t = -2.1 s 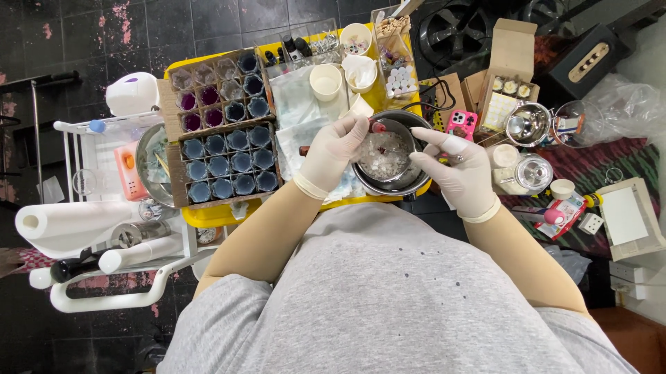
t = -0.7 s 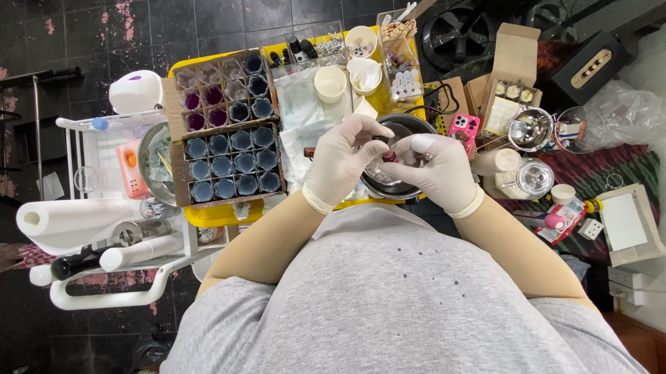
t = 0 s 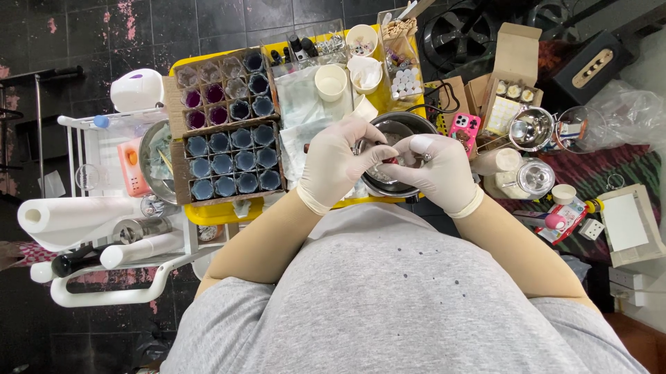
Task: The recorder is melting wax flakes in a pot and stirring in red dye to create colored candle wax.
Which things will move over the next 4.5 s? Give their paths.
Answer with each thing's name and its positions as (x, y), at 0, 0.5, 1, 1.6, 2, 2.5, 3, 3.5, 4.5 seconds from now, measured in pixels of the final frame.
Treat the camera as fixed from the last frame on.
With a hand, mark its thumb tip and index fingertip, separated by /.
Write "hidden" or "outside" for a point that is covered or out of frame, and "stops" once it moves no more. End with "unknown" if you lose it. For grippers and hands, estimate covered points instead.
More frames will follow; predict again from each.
small red dye bottle: (390, 160) (390, 157) (390, 154) (376, 136) hidden hidden hidden hidden hidden
small steel melting pan with wooden handle: (389, 158) (389, 158) (389, 158) (389, 158) (389, 158) (389, 158) (389, 158) (391, 150) (395, 141)
thin metal stirring spoon: hidden (424, 158) (424, 157) (424, 156) (421, 151) (420, 147) (406, 144) (413, 158) (423, 155)
left hand: (392, 154)/(381, 143) (387, 147)/(389, 127) (387, 143)/(395, 132) (368, 139)/(372, 128) (286, 57)/(281, 54) (293, 68)/(282, 68) (293, 51)/(286, 55) (343, 164)/(337, 145) (350, 156)/(340, 152)
right hand: (384, 169)/(393, 157) (386, 168)/(396, 158) (387, 168)/(397, 156) (393, 169)/(396, 148) (409, 167)/(403, 145) (413, 153)/(402, 140) (412, 146)/(403, 140) (418, 152)/(405, 156) (441, 144)/(428, 149)

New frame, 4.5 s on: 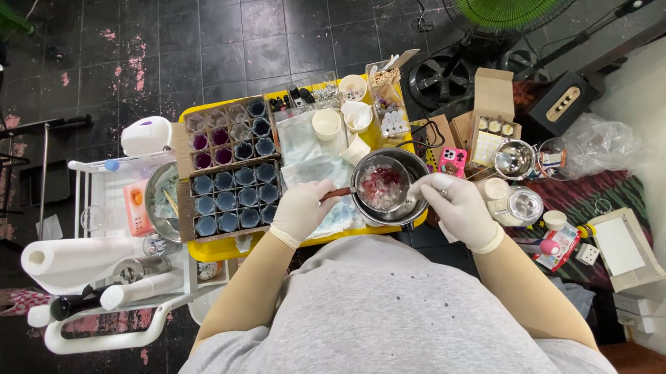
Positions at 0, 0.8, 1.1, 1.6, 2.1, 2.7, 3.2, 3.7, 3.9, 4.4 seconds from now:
thin metal stirring spoon: (406, 199) (400, 203) (398, 197) (399, 175) (404, 180) (402, 173) (406, 180) (401, 193) (408, 177) (400, 191)
right hand: (422, 190)/(410, 194) (413, 195)/(402, 197) (413, 194)/(403, 197) (420, 183)/(407, 187) (426, 175)/(414, 180) (429, 167)/(416, 173) (427, 167)/(416, 173) (428, 170)/(417, 178) (434, 166)/(422, 172) (417, 186)/(408, 192)

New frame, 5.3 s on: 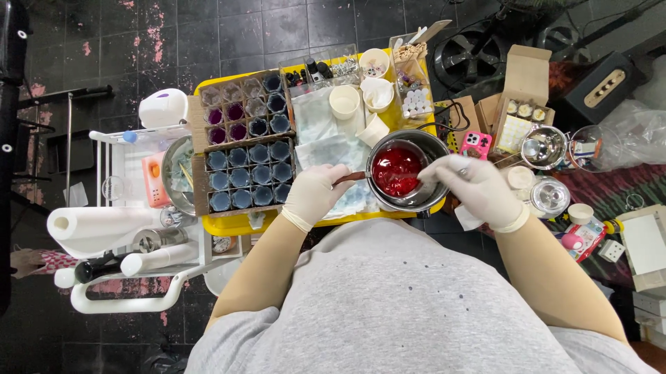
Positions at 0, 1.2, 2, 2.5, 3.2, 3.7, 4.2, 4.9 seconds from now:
thin metal stirring spoon: (415, 177) (424, 164) (420, 165) (421, 160) (421, 164) (421, 173) (419, 173) (422, 154)
right hand: (441, 169)/(429, 177) (455, 156)/(441, 164) (453, 150)/(438, 158) (454, 146)/(440, 154) (452, 142)/(440, 151) (454, 145)/(441, 154) (450, 147)/(438, 157) (456, 139)/(443, 149)

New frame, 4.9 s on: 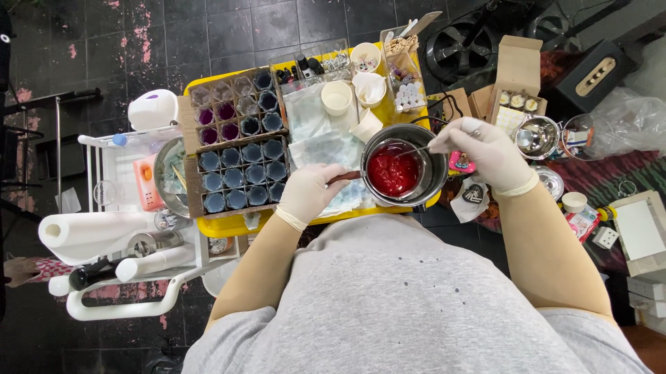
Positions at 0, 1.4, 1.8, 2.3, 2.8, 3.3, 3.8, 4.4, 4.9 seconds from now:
thin metal stirring spoon: (416, 150) (391, 146) (393, 141) (400, 145) (405, 141) (409, 136) (414, 148) (412, 156) (417, 162)
right hand: (450, 133)/(437, 143) (402, 119)/(398, 132) (393, 112)/(393, 124) (415, 126)/(406, 132) (424, 122)/(414, 128) (430, 126)/(422, 130) (426, 140)/(419, 140) (428, 156)/(420, 160) (436, 155)/(426, 160)

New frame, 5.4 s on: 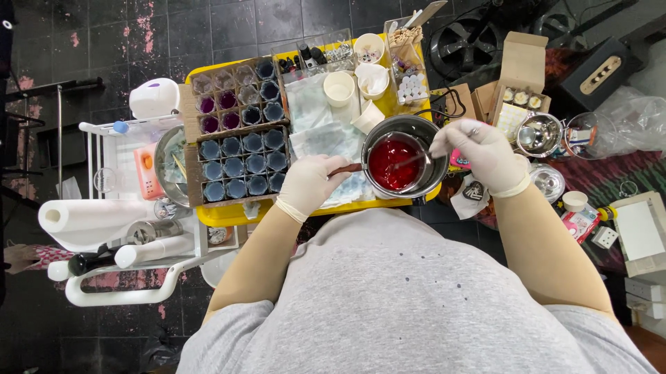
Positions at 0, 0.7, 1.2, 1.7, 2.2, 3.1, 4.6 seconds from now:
thin metal stirring spoon: (416, 158) (414, 150) (415, 138) (417, 151) (416, 163) (422, 161) (424, 168)
right hand: (448, 134)/(435, 143) (447, 131)/(437, 142) (446, 125)/(435, 133) (442, 129)/(431, 142) (446, 133)/(436, 147) (448, 126)/(440, 139) (438, 154)/(432, 161)

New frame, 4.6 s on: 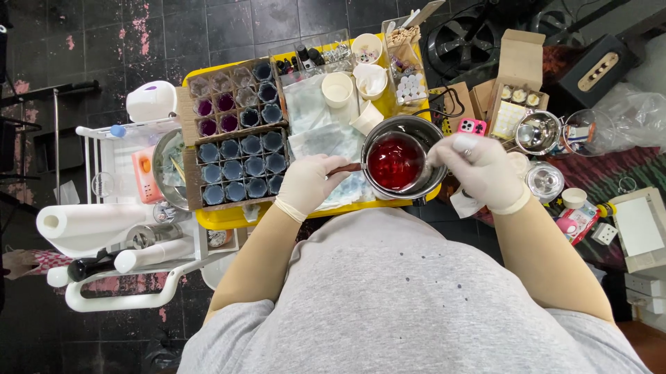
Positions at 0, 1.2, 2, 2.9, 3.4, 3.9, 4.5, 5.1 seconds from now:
thin metal stirring spoon: (423, 168) (420, 148) (420, 154) (411, 179) (405, 171) (417, 172) (412, 156) (407, 187)
right hand: (436, 155)/(430, 162) (450, 141)/(438, 151) (443, 145)/(430, 152) (431, 173)/(425, 176) (420, 169)/(414, 169) (442, 158)/(430, 165) (429, 168)/(423, 169) (420, 182)/(415, 183)

